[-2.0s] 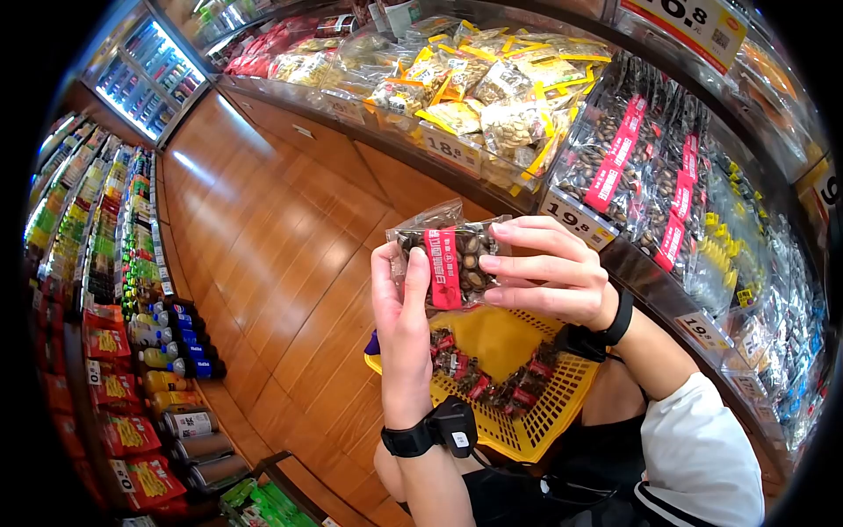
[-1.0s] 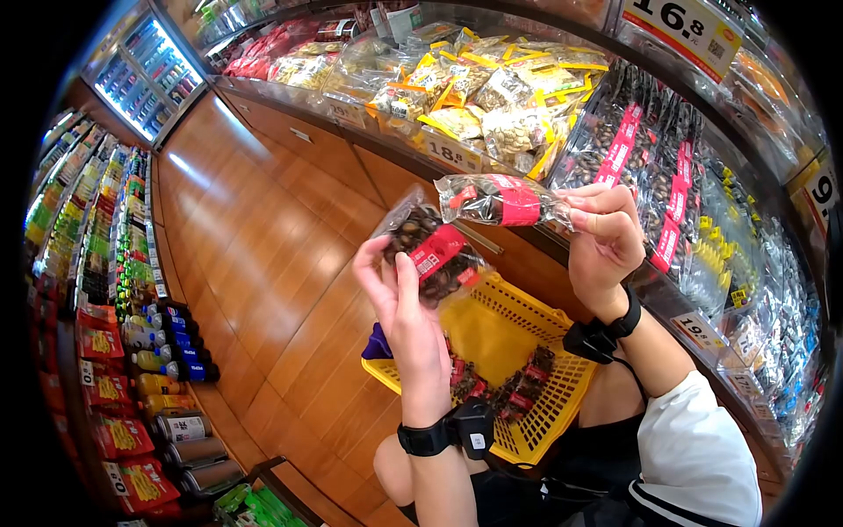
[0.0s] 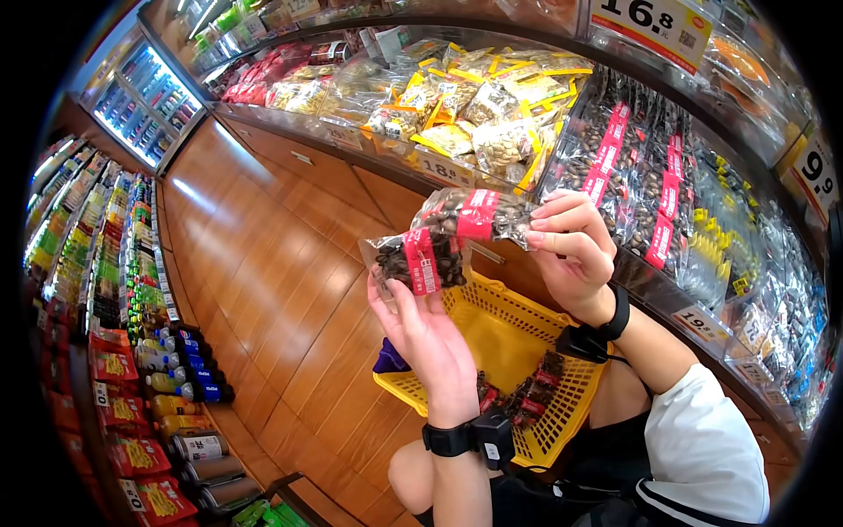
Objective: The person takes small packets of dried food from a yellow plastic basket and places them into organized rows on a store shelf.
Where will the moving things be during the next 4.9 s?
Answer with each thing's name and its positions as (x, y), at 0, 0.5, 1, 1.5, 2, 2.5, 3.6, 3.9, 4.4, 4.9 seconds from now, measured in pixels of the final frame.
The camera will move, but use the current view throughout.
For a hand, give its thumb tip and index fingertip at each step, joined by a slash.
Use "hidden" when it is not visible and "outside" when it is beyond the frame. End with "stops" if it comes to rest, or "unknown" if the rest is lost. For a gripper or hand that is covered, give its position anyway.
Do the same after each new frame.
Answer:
clear seed packet with red band: (477, 216) (494, 233) (492, 233) (514, 223) (656, 147) (618, 95) stops
clear seed packet with red band: (419, 261) (441, 242) (448, 245) (451, 235) (438, 224) (459, 230) (653, 169) (681, 126) (675, 124) (671, 124)
left hand: (389, 280)/(376, 261) (476, 277)/(447, 246) (431, 296)/(480, 246) (512, 264)/(486, 220) (431, 260)/(461, 213) (437, 271)/(456, 222) (535, 227)/(523, 184) (483, 229)/(483, 196) (467, 236)/(470, 211) (340, 296)/(337, 285)
right hand: (516, 234)/(529, 236) (500, 292)/(488, 291) (498, 314)/(481, 311) (540, 236)/(539, 193) (671, 179)/(658, 152) (625, 83)/(624, 66) (670, 173)/(655, 162) (693, 115)/(694, 106) (676, 123)/(685, 107) (501, 359)/(506, 348)

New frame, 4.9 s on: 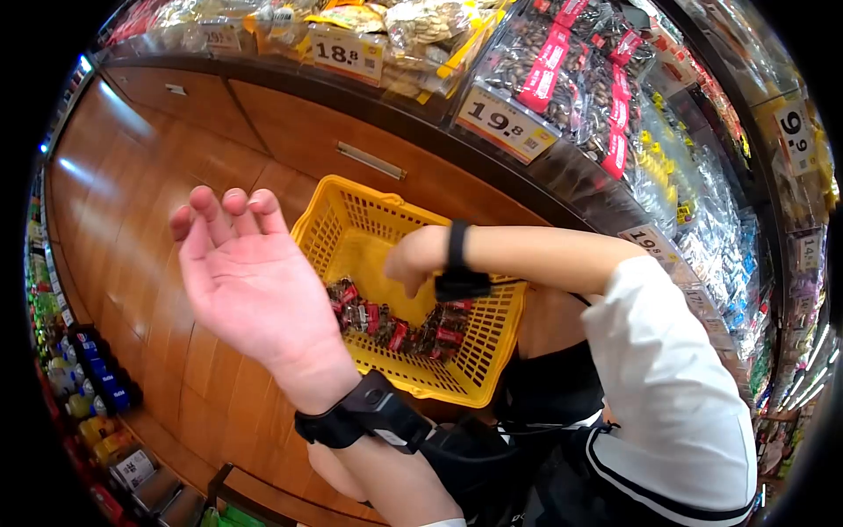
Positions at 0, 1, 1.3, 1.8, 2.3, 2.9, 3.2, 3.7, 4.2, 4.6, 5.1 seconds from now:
clear seed packet with red band: hidden (410, 292) (334, 229) (351, 192) (291, 220) (302, 244) (331, 174) (301, 212) (239, 230) (229, 239) (223, 239)
clear seed packet with red band: hidden hidden (310, 224) (317, 169) (287, 205) (257, 248) (271, 232) (266, 224) (229, 243) (222, 254) (215, 249)
clear seed packet with red band: hidden hidden hidden hidden hidden hidden hidden hidden (432, 333) (437, 337) (360, 276)
left hand: (192, 225)/(186, 208) (177, 255)/(170, 234) (221, 218)/(225, 194) (315, 187)/(313, 170) (279, 203)/(283, 194) (215, 269)/(250, 221) (216, 258)/(245, 209) (243, 220)/(270, 192) (208, 224)/(213, 214) (204, 228)/(208, 216) (197, 227)/(171, 248)
right hand: (414, 293)/(417, 280) (425, 304)/(412, 289) (321, 233)/(316, 214) (371, 137)/(334, 138) (351, 192)/(343, 201) (328, 226)/(314, 214) (355, 159)/(339, 151) (335, 205)/(319, 170) (436, 320)/(418, 308) (452, 333)/(424, 318) (386, 271)/(386, 245)

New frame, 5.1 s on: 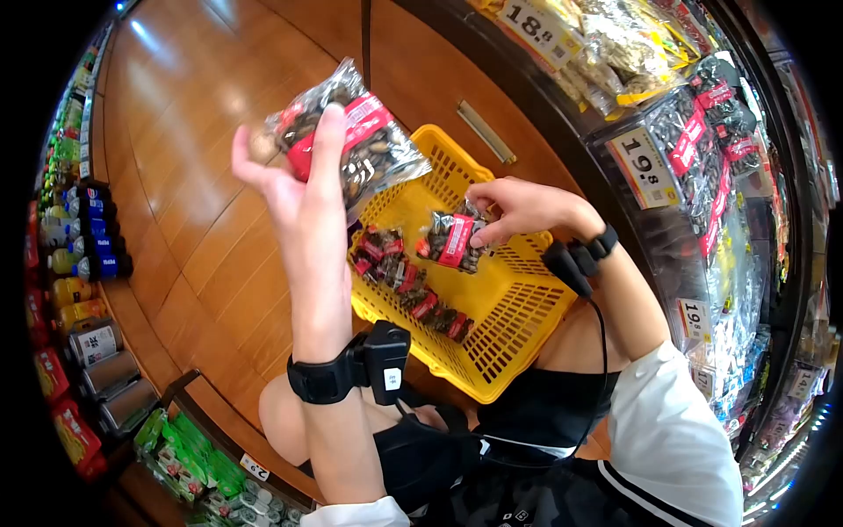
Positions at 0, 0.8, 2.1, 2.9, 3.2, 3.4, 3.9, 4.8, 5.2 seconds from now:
clear seed packet with red band: (345, 138) (444, 178) (441, 154) (671, 211) (793, 245) (787, 180) (748, 110) (727, 106) (729, 113)
clear seed packet with red band: (329, 145) (425, 187) (415, 166) (623, 197) (730, 202) (753, 154) (731, 99) (714, 95) (708, 100)
clear seed packet with red band: (456, 240) (493, 141) (494, 139) (669, 226) (787, 252) (781, 187) (740, 113) (720, 109) (723, 113)
left hand: (333, 109)/(264, 123) (409, 140)/(413, 125) (449, 149)/(403, 104) (610, 172)/(594, 100) (713, 173)/(637, 65) (695, 152)/(612, 27) (721, 191)/(632, 28) (711, 203)/(676, 104) (745, 193)/(755, 172)
right hand: (477, 245)/(483, 220) (518, 160)/(514, 115) (516, 171)/(521, 134) (626, 245)/(606, 95) (743, 245)/(718, 152) (756, 172)/(742, 143) (735, 104)/(726, 110) (746, 91)/(732, 97) (729, 141)/(723, 111)

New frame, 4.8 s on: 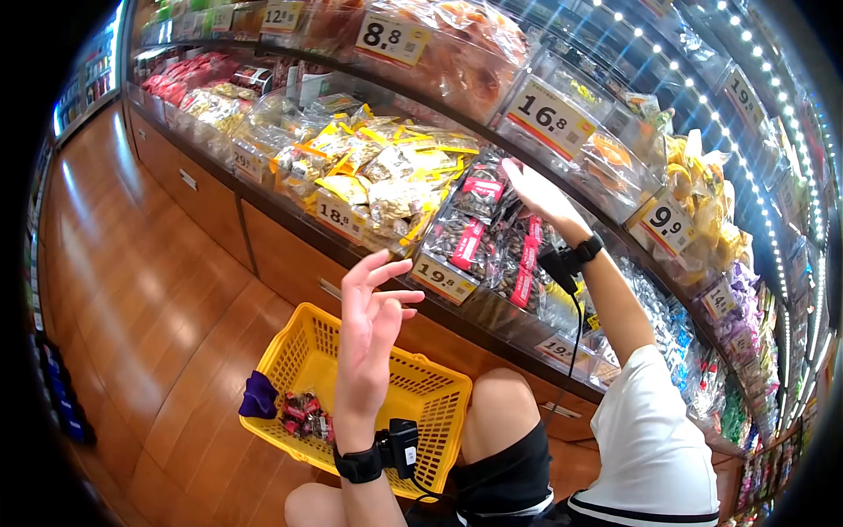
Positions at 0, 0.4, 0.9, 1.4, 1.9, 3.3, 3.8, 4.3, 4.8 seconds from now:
clear seed packet with red band: (482, 191) (482, 194) (500, 199) (502, 182) (502, 187) (492, 178) stops
clear seed packet with red band: (486, 182) (487, 187) (500, 184) (514, 180) stops
clear seed packet with red band: (479, 196) (477, 198) (483, 187) (491, 175) (492, 183) (483, 174) stops
left hand: (396, 298)/(383, 250) (496, 250)/(501, 229) (506, 203)/(502, 179) (486, 190)/(490, 168) (487, 187)/(483, 186) (477, 190)/(472, 181) (441, 181)/(440, 172) (460, 208)/(464, 190) (469, 209)/(472, 191)
right hand: (502, 161)/(505, 169) (511, 207)/(507, 184) (510, 220)/(502, 189) (511, 222)/(511, 176) (506, 222)/(509, 174) (505, 202)/(513, 177) (534, 217)/(534, 201) (537, 212)/(535, 196) (530, 210)/(532, 200)

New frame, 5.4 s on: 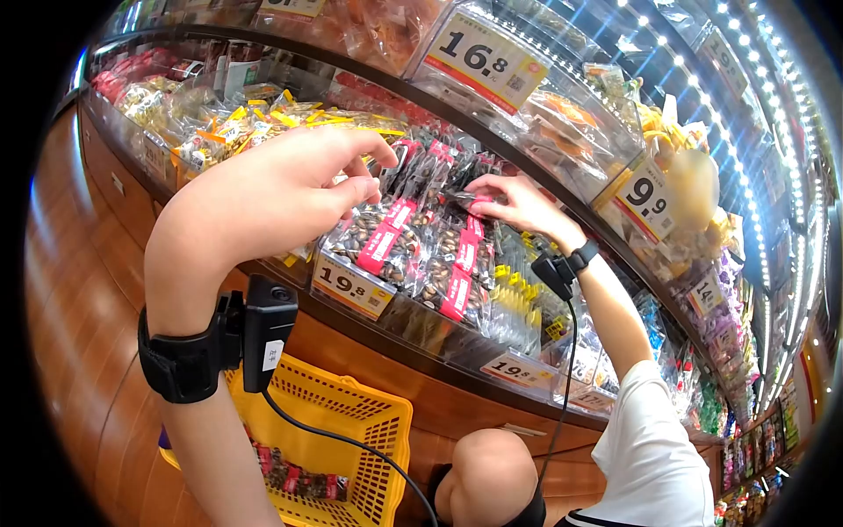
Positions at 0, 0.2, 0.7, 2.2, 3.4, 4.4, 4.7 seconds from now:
left hand: (366, 182)/(374, 168) (361, 182)/(371, 169) (357, 181)/(374, 166) (353, 151)/(364, 137) (301, 135)/(317, 117) (109, 288)/(144, 225) (144, 365)/(163, 298)
right hand: (475, 204)/(469, 187) (488, 184)/(483, 170) (475, 214)/(476, 185) (482, 174)/(487, 165) (465, 207)/(461, 194) (276, 430)/(283, 428) (318, 490)/(322, 475)

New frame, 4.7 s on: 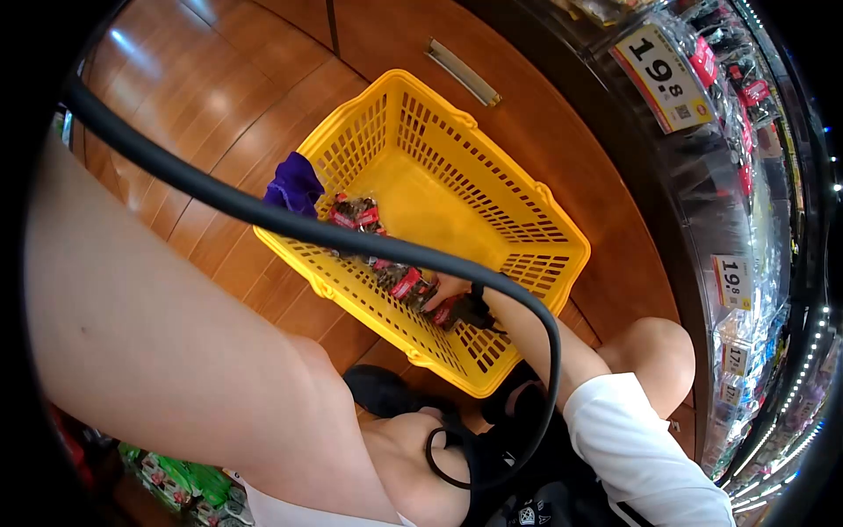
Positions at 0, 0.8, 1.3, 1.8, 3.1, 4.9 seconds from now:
bunch of red-banded seed packets: (445, 308) (543, 7) hidden hidden hidden hidden
right hand: (425, 305)/(433, 288) (441, 57)/(410, 55) unknown

